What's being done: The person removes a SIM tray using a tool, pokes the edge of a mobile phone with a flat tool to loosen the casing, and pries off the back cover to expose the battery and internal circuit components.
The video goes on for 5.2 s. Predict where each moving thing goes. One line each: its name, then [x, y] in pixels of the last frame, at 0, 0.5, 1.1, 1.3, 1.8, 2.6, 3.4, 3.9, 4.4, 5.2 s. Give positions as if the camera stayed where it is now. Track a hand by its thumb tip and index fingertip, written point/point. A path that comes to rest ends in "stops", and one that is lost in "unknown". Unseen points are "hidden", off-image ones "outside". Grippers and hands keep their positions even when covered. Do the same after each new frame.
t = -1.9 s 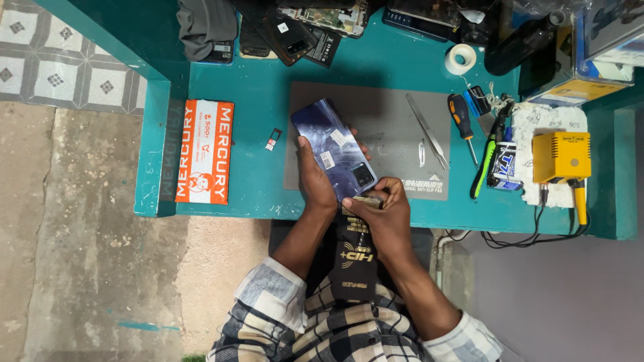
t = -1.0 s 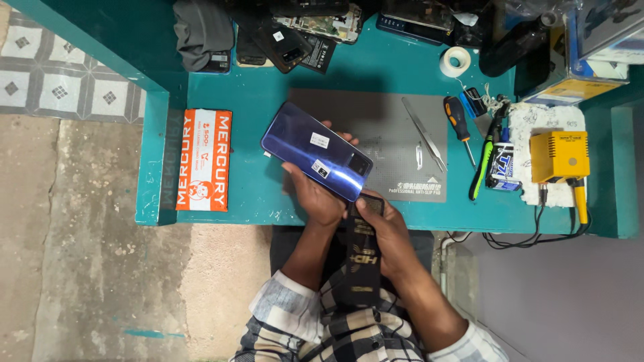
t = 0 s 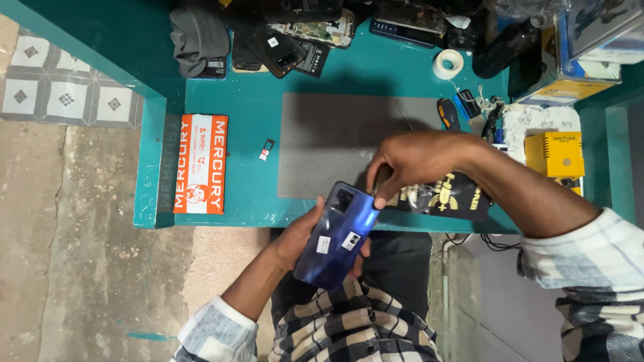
smartphone body: [336, 235] [325, 226] [326, 221] [323, 212] [316, 203] [332, 198] [327, 191] [324, 185] [329, 183] [319, 168]
blue phone back cover: [336, 235] [325, 226] [326, 221] [323, 212] [316, 203] [332, 198] [327, 191] [324, 185] [329, 183] [319, 168]
black HD+ screen protector sheet: [435, 194] [417, 186] [417, 195] [407, 209] [387, 198] [400, 187] [402, 185] [393, 182] [396, 181] [391, 207]
left hand: [319, 194]/[371, 223] [305, 190]/[355, 206] [294, 187]/[353, 203] [290, 179]/[348, 196] [279, 177]/[333, 176] [299, 166]/[347, 169] [293, 161]/[340, 164] [291, 157]/[335, 160] [295, 157]/[337, 159] [282, 138]/[332, 136]
right hand: [377, 210]/[371, 199] [367, 190]/[367, 186] [359, 188]/[356, 169] [353, 204]/[358, 185] [343, 192]/[344, 176] [354, 177]/[360, 164] [365, 182]/[366, 173] [360, 176]/[374, 169] [363, 182]/[368, 165] [356, 209]/[359, 195]

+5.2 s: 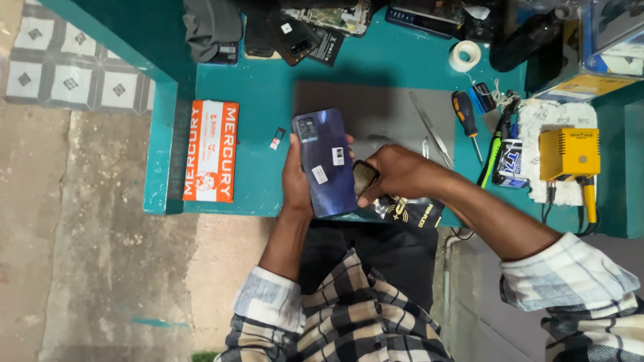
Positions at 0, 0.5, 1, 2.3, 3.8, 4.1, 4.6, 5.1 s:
blue phone back cover: [326, 163] [331, 160] [338, 165] [338, 156] [398, 158] [404, 158] [408, 159] [415, 159]
black HD+ screen protector sheet: [399, 204] [403, 205] [408, 203] [415, 188] [383, 137] stops
left hand: [289, 133]/[340, 131] [293, 132]/[344, 130] [303, 136]/[352, 133] [307, 139]/[350, 137] [282, 146]/[349, 134] stops
right hand: [362, 206]/[366, 191] [375, 196]/[366, 179] [380, 191]/[375, 176] [401, 171]/[406, 142] [392, 202]/[390, 159] [403, 202]/[391, 156] [406, 202]/[395, 156] [414, 204]/[396, 160]

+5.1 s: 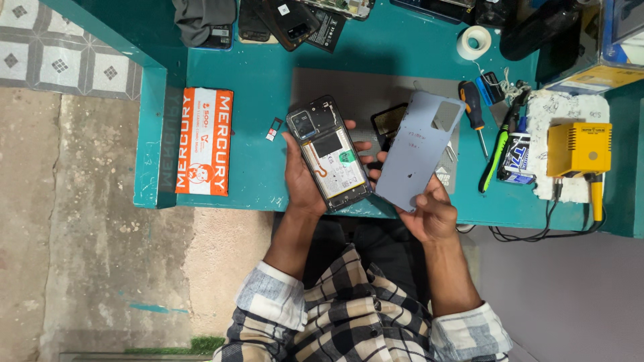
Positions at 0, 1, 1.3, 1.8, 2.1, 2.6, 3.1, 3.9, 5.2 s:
smartphone body: [327, 153] [328, 155] [329, 155] [333, 156] [335, 157] [333, 158] [325, 155] [306, 161] [254, 173]
blue phone back cover: [419, 151] [419, 153] [420, 152] [423, 144] [427, 138] [434, 125] [386, 140] [357, 144] [354, 143]
black HD+ screen protector sheet: [388, 129] [388, 129] [388, 129] [388, 129] [388, 129] [388, 129] [388, 129] [402, 151] [458, 120]
left hand: [279, 137]/[338, 117] [284, 133]/[349, 126] [286, 133]/[351, 127] [290, 133]/[355, 130] [294, 134]/[350, 126] [291, 133]/[346, 124] [278, 132]/[343, 124] [258, 143]/[312, 124] [200, 170]/[244, 139]
right hand: [416, 199]/[398, 151] [421, 199]/[398, 155] [419, 196]/[399, 151] [418, 186]/[407, 142] [423, 180]/[408, 139] [453, 160]/[423, 127] [413, 159]/[380, 153] [401, 183]/[434, 151] [341, 193]/[361, 159]

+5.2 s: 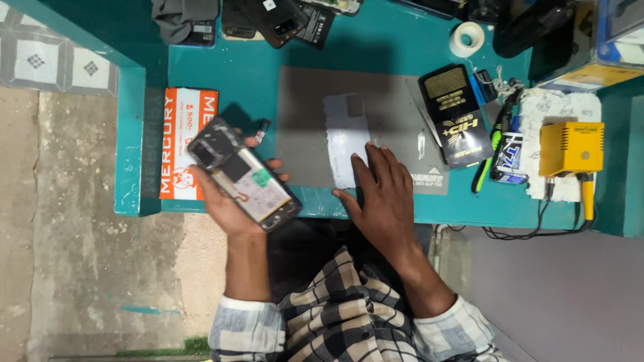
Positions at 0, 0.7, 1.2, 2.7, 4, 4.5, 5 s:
smartphone body: [245, 173] [259, 190] [271, 202] [215, 203] [217, 202] [214, 202] [204, 192]
blue phone back cover: [348, 140] [355, 117] [273, 117] [222, 128] [239, 128] [240, 129] [233, 124]
left hand: [187, 171]/[233, 137] [206, 185]/[248, 151] [221, 192]/[269, 165] [158, 205]/[195, 163] [160, 205]/[193, 162] [157, 205]/[188, 163] [147, 198]/[179, 154]
right hand: [335, 192]/[356, 157] [365, 169]/[369, 163] [300, 145]/[304, 134] [278, 130]/[270, 128] [274, 131]/[268, 125] [273, 126]/[270, 126] [268, 123]/[263, 125]

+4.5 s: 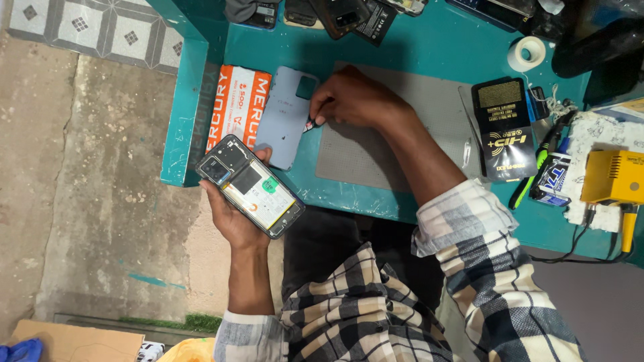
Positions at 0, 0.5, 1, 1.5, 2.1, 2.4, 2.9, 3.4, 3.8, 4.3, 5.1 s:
smartphone body: [252, 186] [245, 175] [241, 166] [265, 186] [261, 206] [260, 207] [278, 204] [381, 148] [383, 139] [398, 150] [400, 155]
blue phone back cover: [286, 117] [281, 111] [282, 105] [296, 120] [295, 136] stops
SIM tray with card: [311, 123] [306, 123] [308, 116] [312, 123] [296, 144] stops
left hand: [199, 182]/[231, 144] [191, 174]/[224, 133] [188, 164]/[219, 123] [216, 178]/[251, 143] [210, 194]/[251, 161] [209, 197]/[251, 164] [227, 190]/[277, 161] [345, 112]/[404, 115] [344, 116]/[398, 107] [357, 144]/[375, 130] [364, 177]/[360, 124]
right hand: [316, 117]/[313, 117] [312, 113]/[306, 115] [316, 103]/[310, 104] [317, 116]/[310, 114] [301, 135]/[294, 130] [298, 135]/[295, 129] [353, 122]/[353, 116] [449, 160]/[450, 150] [387, 185]/[429, 142] [401, 191]/[425, 147] [419, 191]/[431, 125]

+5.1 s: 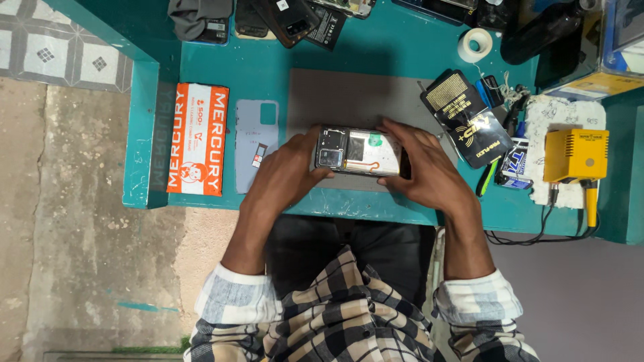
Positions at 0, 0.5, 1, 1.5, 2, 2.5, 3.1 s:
black HD+ screen protector sheet: [468, 119] [468, 119] [461, 115] [547, 72] [435, 80] [447, 78] [463, 81]
right hand: [384, 186]/[387, 121] [375, 178]/[385, 116] [456, 146]/[492, 120] [519, 116]/[549, 98] [427, 111]/[459, 87] [449, 105]/[484, 71] [471, 117]/[501, 89]

